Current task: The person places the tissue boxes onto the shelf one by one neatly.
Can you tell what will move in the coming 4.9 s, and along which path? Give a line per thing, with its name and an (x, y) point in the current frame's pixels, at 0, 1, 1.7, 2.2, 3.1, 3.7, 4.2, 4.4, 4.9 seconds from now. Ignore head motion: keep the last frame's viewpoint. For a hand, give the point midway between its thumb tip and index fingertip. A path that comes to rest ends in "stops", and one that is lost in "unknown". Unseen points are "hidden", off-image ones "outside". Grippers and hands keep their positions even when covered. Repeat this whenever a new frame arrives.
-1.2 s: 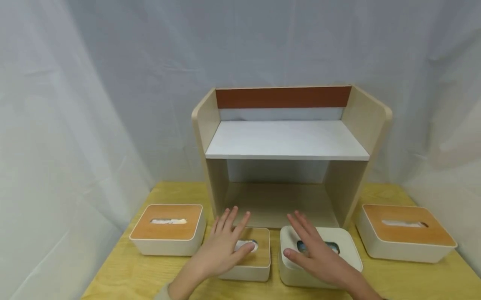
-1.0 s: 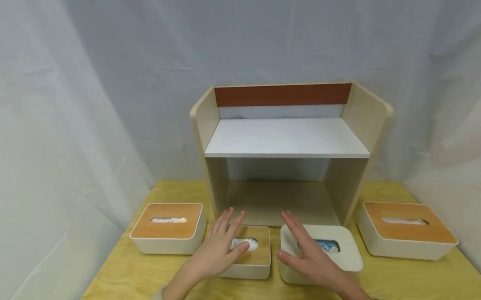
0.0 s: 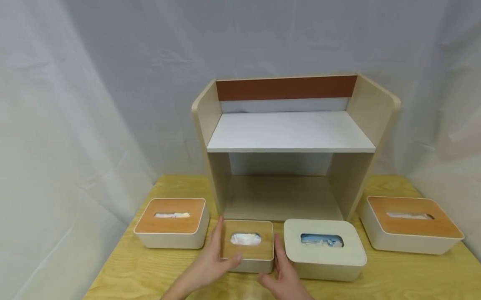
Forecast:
small white tissue box with bamboo lid: (247, 245) (246, 244) (246, 227) (246, 219) (247, 215) (248, 211) (247, 209) (248, 207) (247, 201)
left hand: (225, 230) (223, 236) (225, 222) (223, 213) stops
right hand: (261, 249) (260, 249) (258, 228) (257, 221) (258, 235) (257, 232) (257, 228) (257, 226) (256, 218)

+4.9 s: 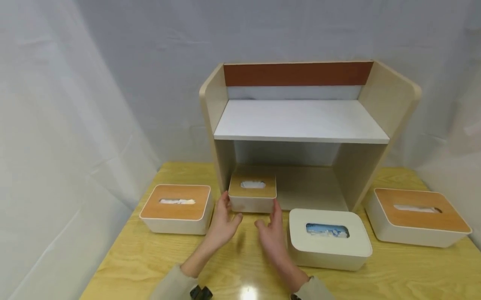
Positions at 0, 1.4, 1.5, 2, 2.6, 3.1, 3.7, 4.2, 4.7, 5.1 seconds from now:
small white tissue box with bamboo lid: (253, 191) (253, 179) stops
left hand: (228, 201) (230, 188) (231, 188) (231, 188) (241, 196) (264, 208) (282, 222) (285, 227) (287, 227) (289, 227)
right hand: (261, 208) (259, 192) (259, 192) (259, 192) (267, 192) (303, 196) (344, 209) (349, 229) (346, 235) (347, 236)

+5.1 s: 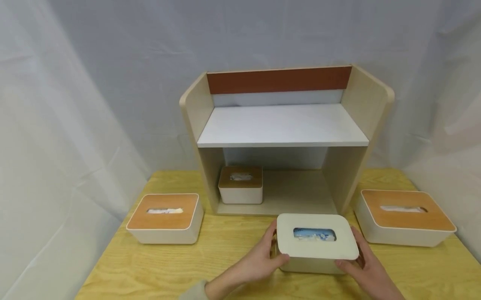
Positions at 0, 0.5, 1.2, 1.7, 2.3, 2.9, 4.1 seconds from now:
cream tissue box with blue tissue pack: (316, 242) (315, 241) (308, 218) (302, 209) (301, 206) (301, 204) (300, 187)
left hand: (276, 232) (276, 230) (272, 211) (268, 202) (267, 200) (266, 206) (269, 194)
right hand: (335, 239) (333, 237) (321, 214) (317, 205) (318, 204) (322, 212) (319, 194)

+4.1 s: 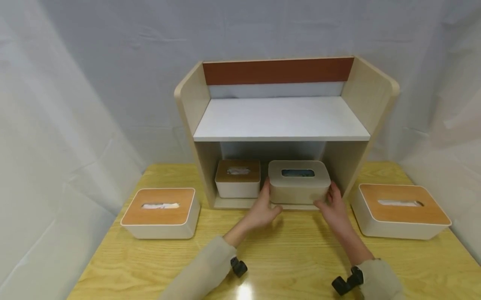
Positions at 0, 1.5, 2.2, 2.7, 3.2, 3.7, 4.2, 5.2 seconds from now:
left hand: (267, 189) (267, 185) (269, 195) (266, 202) (234, 205) (191, 204) (145, 204) (132, 211)
right hand: (317, 189) (316, 184) (307, 197) (285, 202) (259, 209) (231, 220) (210, 228) (187, 216)

